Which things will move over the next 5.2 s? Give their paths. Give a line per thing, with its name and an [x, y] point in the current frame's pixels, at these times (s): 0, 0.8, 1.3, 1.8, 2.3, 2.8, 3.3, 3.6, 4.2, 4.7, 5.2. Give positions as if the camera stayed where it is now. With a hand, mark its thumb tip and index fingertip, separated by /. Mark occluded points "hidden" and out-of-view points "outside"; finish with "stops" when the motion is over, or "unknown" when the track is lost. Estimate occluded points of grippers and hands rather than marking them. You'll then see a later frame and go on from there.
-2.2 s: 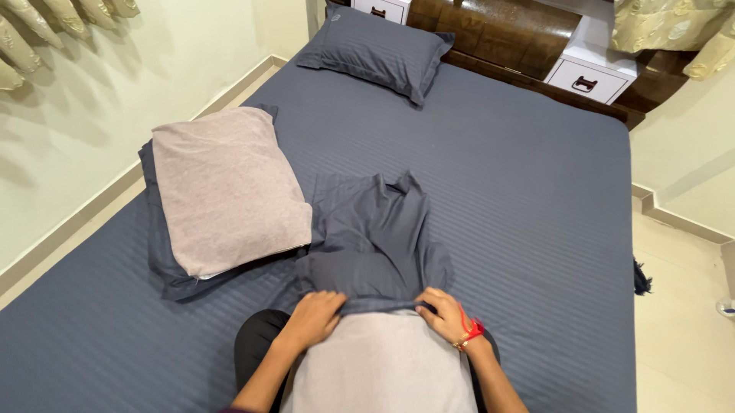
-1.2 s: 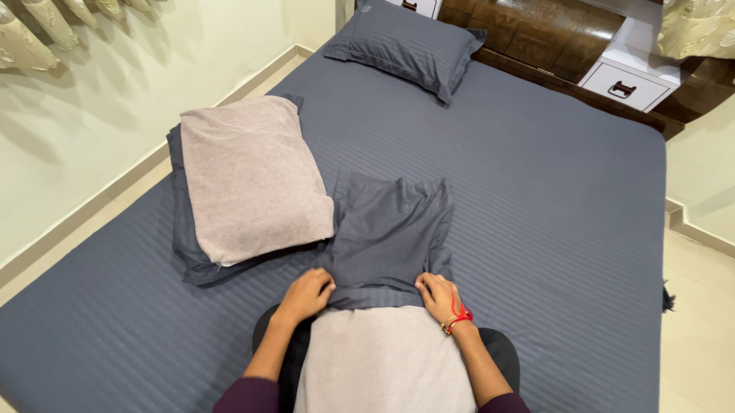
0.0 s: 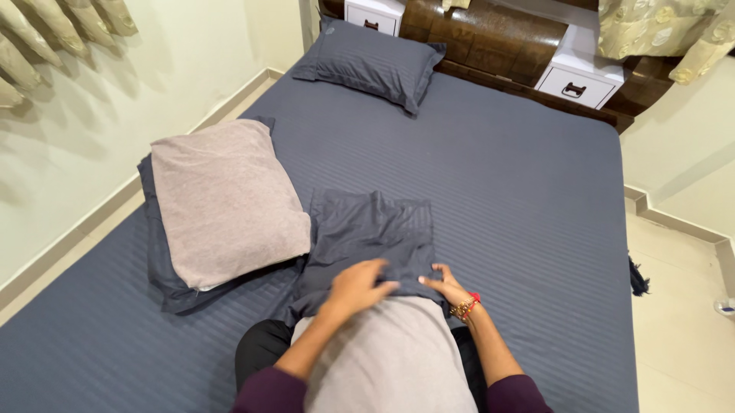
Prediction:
dark gray pillowcase: [370, 248] [367, 211] [321, 191] [355, 229] [358, 227] [360, 237] [364, 250] [364, 251] [368, 263] [366, 259] [358, 267]
beige pillow: [385, 353] [346, 321] [379, 304] [390, 339] [392, 335] [391, 343] [388, 353] [391, 355] [380, 366] [381, 365] [372, 372]
left hand: [396, 285]/[385, 261] [349, 228]/[343, 206] [288, 235]/[291, 227] [337, 273]/[336, 268] [337, 266]/[336, 263] [340, 284]/[336, 277] [322, 297]/[323, 287] [315, 306]/[314, 293] [307, 336]/[313, 323] [323, 318]/[335, 309] [325, 317]/[327, 311]
right hand: [422, 279]/[430, 266] [395, 282]/[373, 279] [431, 232]/[443, 233] [421, 263]/[422, 258] [417, 267]/[423, 256] [424, 259]/[425, 260] [443, 285]/[440, 267] [445, 303]/[444, 290] [448, 332]/[449, 322] [438, 319]/[426, 310] [393, 308]/[399, 309]

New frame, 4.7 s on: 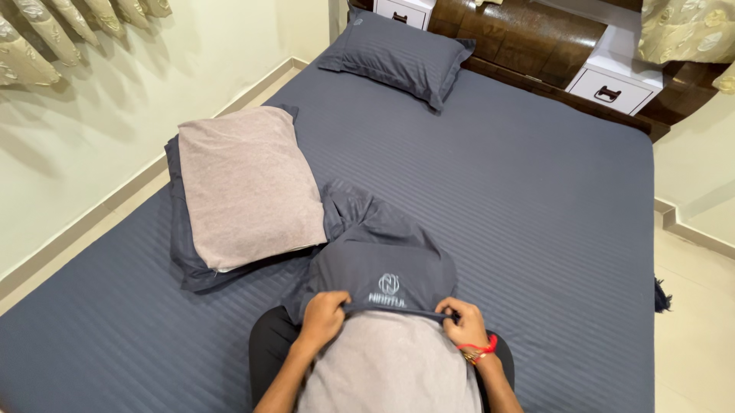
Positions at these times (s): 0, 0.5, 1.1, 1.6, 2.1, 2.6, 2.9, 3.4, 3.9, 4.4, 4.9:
dark gray pillowcase: [381, 252] [373, 259] [375, 265] [378, 269] [379, 270] [377, 272] [373, 273] [379, 276] [379, 278] [400, 262] [395, 259]
beige pillow: [388, 358] [379, 364] [379, 366] [385, 363] [382, 360] [382, 360] [381, 362] [382, 365] [382, 355] [396, 337] [400, 331]
left hand: [335, 306]/[347, 299] [337, 306]/[339, 300] [325, 300]/[326, 296] [324, 299]/[321, 295] [331, 286]/[329, 286] [342, 296]/[337, 295] [336, 284]/[331, 279] [335, 282]/[327, 292] [342, 250]/[321, 247] [344, 232]/[339, 215] [336, 229]/[333, 220]
right hand: [448, 319]/[438, 309] [405, 304]/[411, 305] [407, 306]/[410, 309] [443, 313]/[460, 323] [444, 268]/[449, 272] [416, 285]/[419, 283] [415, 304]/[419, 308] [439, 306]/[450, 312] [430, 244]/[434, 256] [499, 231]/[499, 231] [447, 233]/[449, 234]

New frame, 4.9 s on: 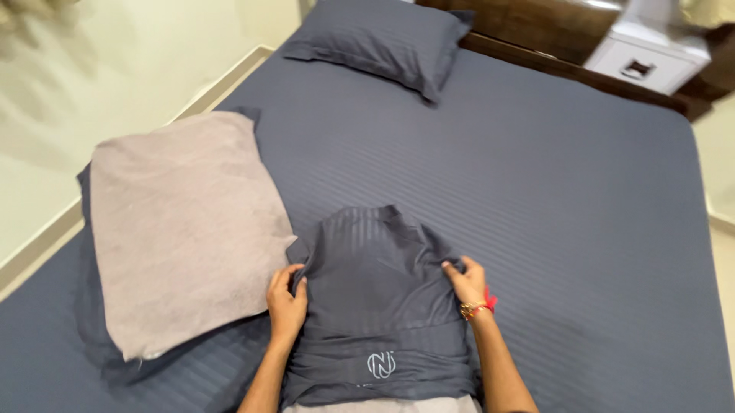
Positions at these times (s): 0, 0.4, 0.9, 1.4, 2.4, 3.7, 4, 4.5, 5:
dark gray pillowcase: [379, 307] [365, 315] [361, 323] [365, 318] [372, 309] [381, 301] [393, 302] [392, 319] [379, 320]
beige pillow: [390, 407] outside outside outside outside outside outside outside outside
left hand: [301, 279]/[297, 266] [272, 284]/[265, 275] [286, 358]/[287, 341] [296, 378]/[296, 370] [294, 342]/[289, 326] [395, 259]/[377, 262] [409, 254]/[390, 255] [409, 271]/[393, 259] [302, 369]/[309, 347]
right hand: [442, 263]/[444, 262] [442, 259]/[458, 246] [369, 357]/[378, 348] [390, 348]/[397, 347] [449, 345]/[452, 334] [456, 358]/[460, 363] [469, 379]/[480, 388] [442, 412]/[445, 390] [388, 390]/[387, 374]

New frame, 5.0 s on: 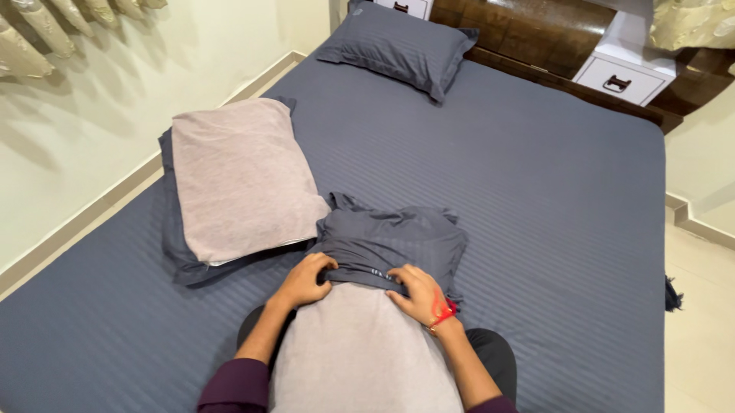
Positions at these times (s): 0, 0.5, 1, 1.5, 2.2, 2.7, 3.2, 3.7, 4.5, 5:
beige pillow: [362, 346] [368, 343] [363, 345] [366, 344] [373, 336] [373, 341] [379, 337] [379, 341] [378, 344] [363, 340]
left hand: [327, 281]/[333, 266] [325, 283]/[335, 274] [325, 261]/[329, 250] [327, 271]/[328, 269] [334, 256]/[334, 251] [332, 262]/[333, 264] [329, 255]/[330, 252] [328, 249]/[322, 243] [322, 262]/[318, 255] [321, 268]/[322, 263]
right hand: [393, 292]/[392, 281] [362, 272]/[366, 256] [363, 281]/[366, 281] [372, 265]/[377, 265] [402, 263]/[402, 263] [406, 256]/[406, 257] [429, 271]/[434, 270] [438, 268]/[446, 269] [422, 286]/[420, 287] [356, 260]/[362, 260]

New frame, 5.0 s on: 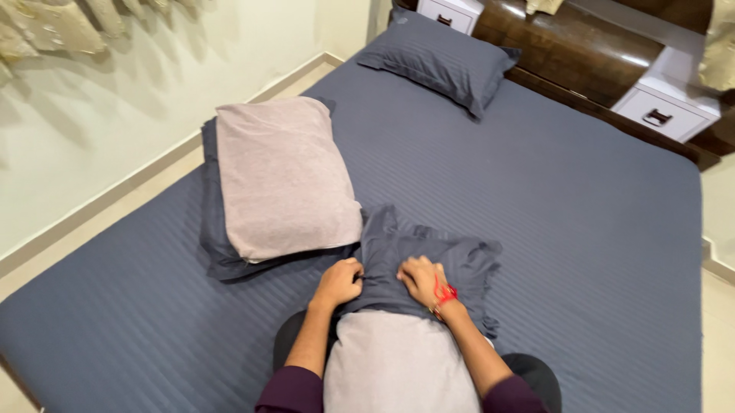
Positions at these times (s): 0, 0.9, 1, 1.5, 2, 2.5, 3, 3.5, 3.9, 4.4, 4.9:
dark gray pillowcase: [419, 270] [415, 274] [417, 275] [421, 280] [422, 280] [432, 249] [437, 190] [416, 232] [421, 251] [414, 265] [418, 263]
beige pillow: [400, 358] [402, 364] [407, 365] [413, 369] [413, 372] [433, 366] [382, 314] [430, 337] [438, 360] [440, 379] [432, 379]
left hand: [359, 279]/[360, 274] [369, 280]/[362, 282] [376, 272]/[362, 279] [379, 271]/[373, 271] [379, 277]/[382, 262] [508, 306]/[477, 248] [413, 208]/[410, 192] [363, 271]/[352, 250] [391, 279]/[395, 268] [411, 329]/[400, 325] [398, 287]/[396, 286]
right hand: [398, 275]/[403, 275] [402, 301]/[405, 300] [422, 295]/[422, 286] [466, 303]/[474, 291] [457, 322]/[483, 294] [514, 284]/[488, 266] [441, 286]/[415, 277] [477, 286]/[484, 262] [493, 325]/[493, 321] [455, 288]/[457, 289] [452, 290]/[452, 279]

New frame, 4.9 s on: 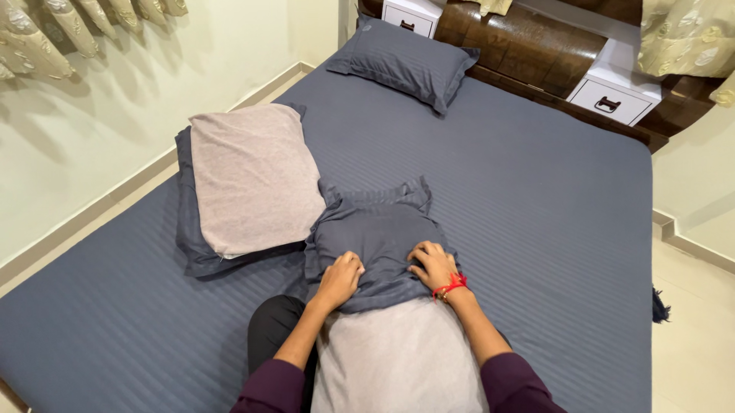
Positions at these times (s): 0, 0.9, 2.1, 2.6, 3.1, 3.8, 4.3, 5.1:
dark gray pillowcase: [379, 247] [380, 254] [382, 257] [386, 262] [382, 259] [384, 263] [384, 256] [380, 262]
left hand: [362, 270]/[361, 270] [349, 264]/[344, 253] [390, 262]/[381, 254] [397, 279]/[395, 279] [397, 275]/[391, 271] [396, 279]/[389, 278] [340, 261]/[339, 249] [340, 283]/[340, 283]
right hand: [411, 269]/[411, 259] [420, 283]/[423, 289] [417, 294]/[426, 299] [434, 271]/[431, 265] [443, 268]/[448, 268] [453, 282]/[450, 267] [428, 280]/[430, 281] [405, 266]/[407, 269]

